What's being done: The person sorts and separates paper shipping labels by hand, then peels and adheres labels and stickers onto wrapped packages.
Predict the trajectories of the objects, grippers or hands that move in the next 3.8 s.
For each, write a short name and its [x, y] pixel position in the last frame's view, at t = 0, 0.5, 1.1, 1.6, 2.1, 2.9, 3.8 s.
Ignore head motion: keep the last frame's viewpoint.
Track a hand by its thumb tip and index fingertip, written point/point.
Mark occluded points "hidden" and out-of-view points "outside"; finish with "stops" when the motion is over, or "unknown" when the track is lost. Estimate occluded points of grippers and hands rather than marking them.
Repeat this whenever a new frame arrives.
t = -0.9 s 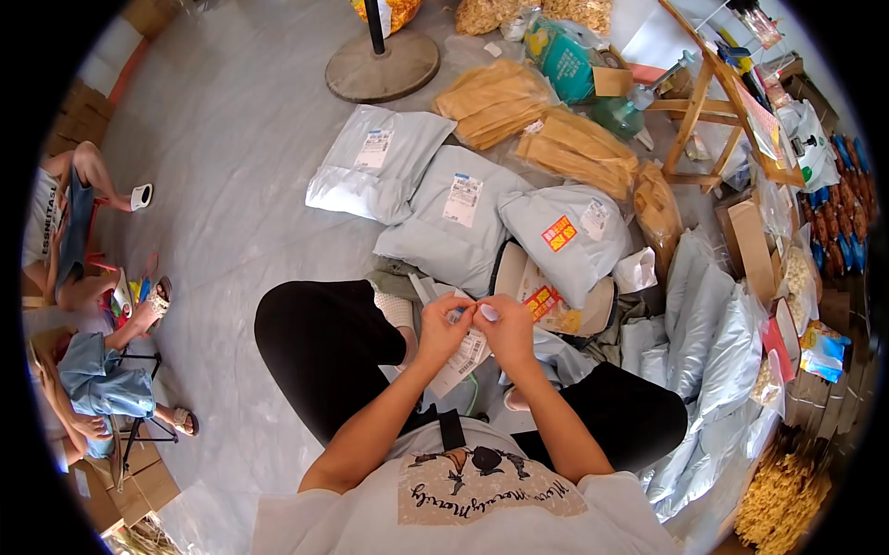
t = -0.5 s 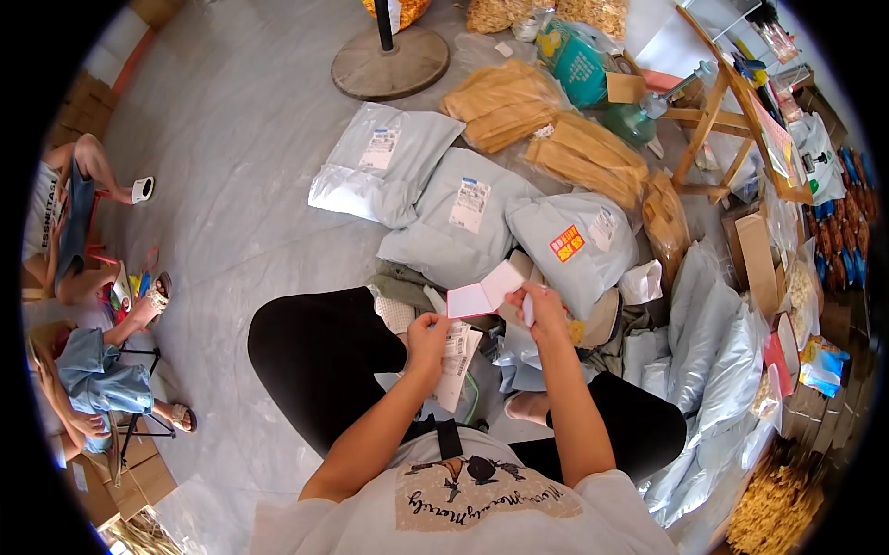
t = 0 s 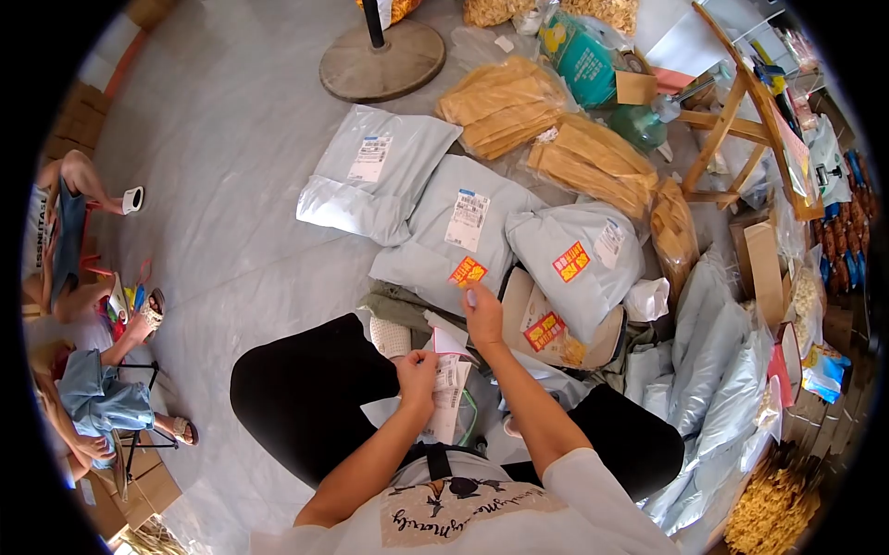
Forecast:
bunch of white shipping labels: [449, 395] [456, 399] [456, 395] [465, 402] [473, 393] [474, 399] [459, 420]
white sticker backing paper: [451, 343] [464, 345] [467, 341] [498, 365] hidden hidden hidden
red and yellow sticker: [543, 330] [543, 330] [543, 330] [543, 330] [539, 329] [539, 331] [507, 360]
left hand: [434, 355]/[436, 359] [449, 357]/[449, 359] [449, 352]/[450, 355] [468, 361]/[471, 350] [474, 356]/[475, 347] [486, 356]/[486, 355] [473, 377]/[475, 378]
right hand: [468, 295]/[471, 286] [463, 284]/[460, 269] [475, 293]/[472, 288] [495, 341]/[488, 342] [535, 322]/[549, 323] [542, 329]/[543, 334] [524, 354]/[525, 342]

